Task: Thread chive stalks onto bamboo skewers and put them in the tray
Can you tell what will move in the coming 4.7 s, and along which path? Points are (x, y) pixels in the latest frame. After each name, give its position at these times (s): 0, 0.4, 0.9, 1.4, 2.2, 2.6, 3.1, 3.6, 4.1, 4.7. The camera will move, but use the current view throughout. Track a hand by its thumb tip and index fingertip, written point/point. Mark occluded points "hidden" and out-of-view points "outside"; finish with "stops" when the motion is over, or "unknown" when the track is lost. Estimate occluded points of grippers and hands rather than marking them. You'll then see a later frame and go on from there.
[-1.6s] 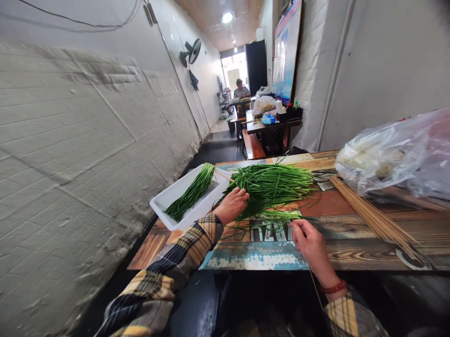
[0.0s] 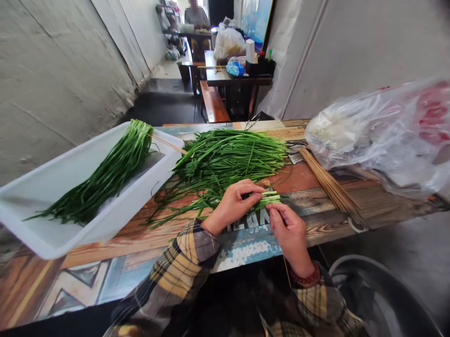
left hand: (263, 195)/(268, 195) (264, 195)/(266, 197) (263, 195)/(266, 196) (262, 194)/(265, 196) (261, 194)/(264, 196) (261, 196)/(264, 198) (260, 196)/(264, 199) (263, 200)/(267, 202) (266, 202)/(260, 215) (267, 208)/(264, 216)

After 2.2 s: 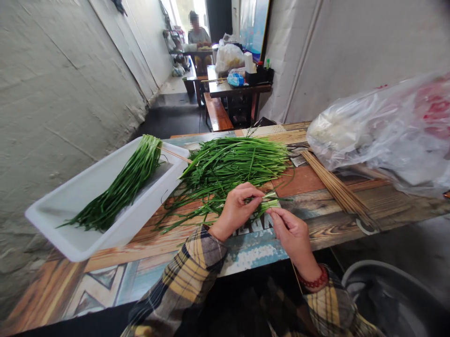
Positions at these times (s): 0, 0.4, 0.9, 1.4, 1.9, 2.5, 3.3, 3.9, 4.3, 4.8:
bamboo skewer with threaded chives: (267, 205) (268, 204) (268, 205) (270, 204) (270, 202) (272, 208) (259, 226) (259, 224) (262, 222) (258, 223)
left hand: (263, 197)/(266, 199) (263, 199)/(266, 201) (262, 200)/(266, 202) (265, 203)/(269, 205) (268, 205)/(264, 218) (270, 211)/(268, 219) (244, 186)/(249, 190) (247, 189)/(250, 188) (262, 191)/(265, 188) (239, 183)/(241, 186)
right hand: (272, 215)/(265, 212) (271, 214)/(265, 213) (271, 214)/(265, 213) (272, 214)/(266, 213) (271, 215)/(267, 218) (275, 210)/(273, 205) (270, 220)/(270, 223) stops

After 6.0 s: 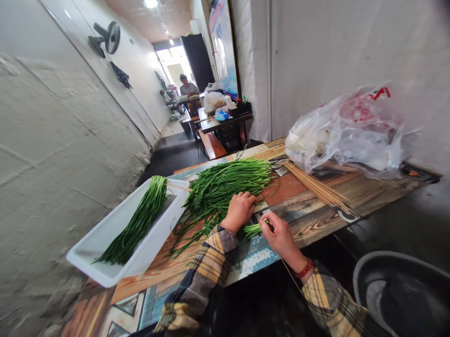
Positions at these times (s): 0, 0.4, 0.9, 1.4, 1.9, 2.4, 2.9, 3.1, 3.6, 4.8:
bamboo skewer with threaded chives: (254, 229) (254, 230) (256, 227) (258, 225) (259, 226) (259, 227) (259, 226) (260, 226) (265, 219) (261, 216)
chive stalk: (257, 202) (249, 205) (254, 213) (256, 213) (256, 213) (258, 215) (259, 215) (260, 216) hidden hidden
left hand: (255, 206)/(256, 205) (247, 206)/(249, 207) (252, 212)/(256, 213) (256, 214)/(259, 217) (257, 215)/(261, 216) (258, 216)/(260, 219) (259, 217)/(260, 221) (259, 217)/(261, 222) (262, 219)/(264, 223) (259, 216)/(263, 222)
right hand: (262, 221)/(261, 226) (262, 221)/(262, 226) (262, 218)/(260, 220) (263, 218)/(260, 217) (264, 218)/(260, 218) (264, 218)/(261, 219) (264, 219)/(263, 212) (264, 218)/(264, 214) (274, 212)/(266, 211) (262, 217)/(262, 218)

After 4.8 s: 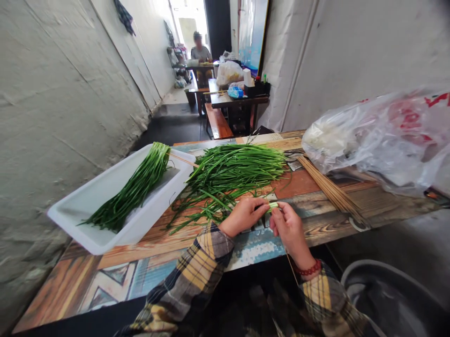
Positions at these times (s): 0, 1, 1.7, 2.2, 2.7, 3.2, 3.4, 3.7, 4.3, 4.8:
bamboo skewer with threaded chives: (271, 207) (260, 217) (261, 217) (263, 217) stops
chive stalk: hidden (245, 193) (253, 187) (256, 193) (265, 202) (266, 202) (266, 201) (267, 202) (267, 202) hidden
left hand: (270, 207)/(271, 213) (241, 195)/(240, 196) (251, 189)/(252, 191) (254, 194)/(256, 197) (265, 203)/(266, 206) (265, 203)/(268, 204) (265, 203)/(269, 204) (266, 204)/(269, 205) (263, 204)/(267, 205) (265, 208)/(269, 211)
right hand: (273, 209)/(271, 209) (272, 208)/(270, 211) (273, 208)/(268, 209) (274, 208)/(268, 209) (274, 210)/(270, 207) (274, 211)/(268, 206) (274, 211)/(268, 205) (273, 210)/(268, 206) (273, 209)/(273, 197) (272, 210)/(272, 209)

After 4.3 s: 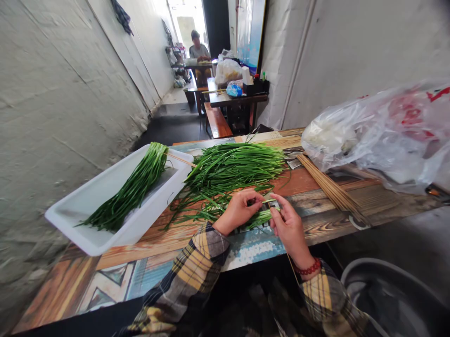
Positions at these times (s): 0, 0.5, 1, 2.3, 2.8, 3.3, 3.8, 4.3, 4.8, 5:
chive stalk: hidden hidden (244, 193) (257, 195) (231, 174) (246, 183) (260, 200) stops
left hand: (261, 203)/(265, 204) (262, 207)/(267, 211) (240, 194)/(242, 193) (237, 186)/(242, 182) (227, 172)/(230, 171) (233, 187)/(246, 184) (256, 201)/(261, 201) (262, 203)/(264, 205) stops
right hand: (271, 208)/(271, 196) (270, 209)/(270, 209) (269, 210)/(268, 207) stops

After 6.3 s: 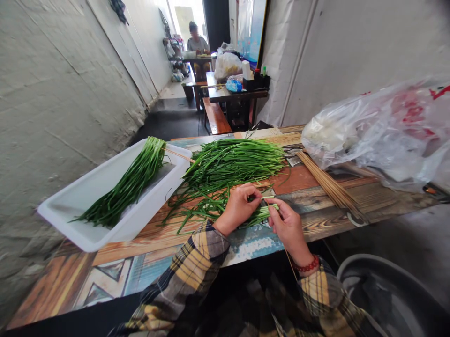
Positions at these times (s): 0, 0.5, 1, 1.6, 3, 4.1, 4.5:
left hand: (259, 199)/(262, 202) (261, 201)/(263, 204) (262, 199)/(263, 204) (264, 201)/(263, 205) (263, 200)/(263, 203) (267, 203)/(269, 205) (269, 207)/(267, 214)
right hand: (270, 207)/(265, 202) (270, 207)/(266, 203) (271, 207)/(269, 197) (270, 208)/(271, 194) (270, 207)/(265, 203) (273, 206)/(270, 200) (272, 205)/(269, 206)

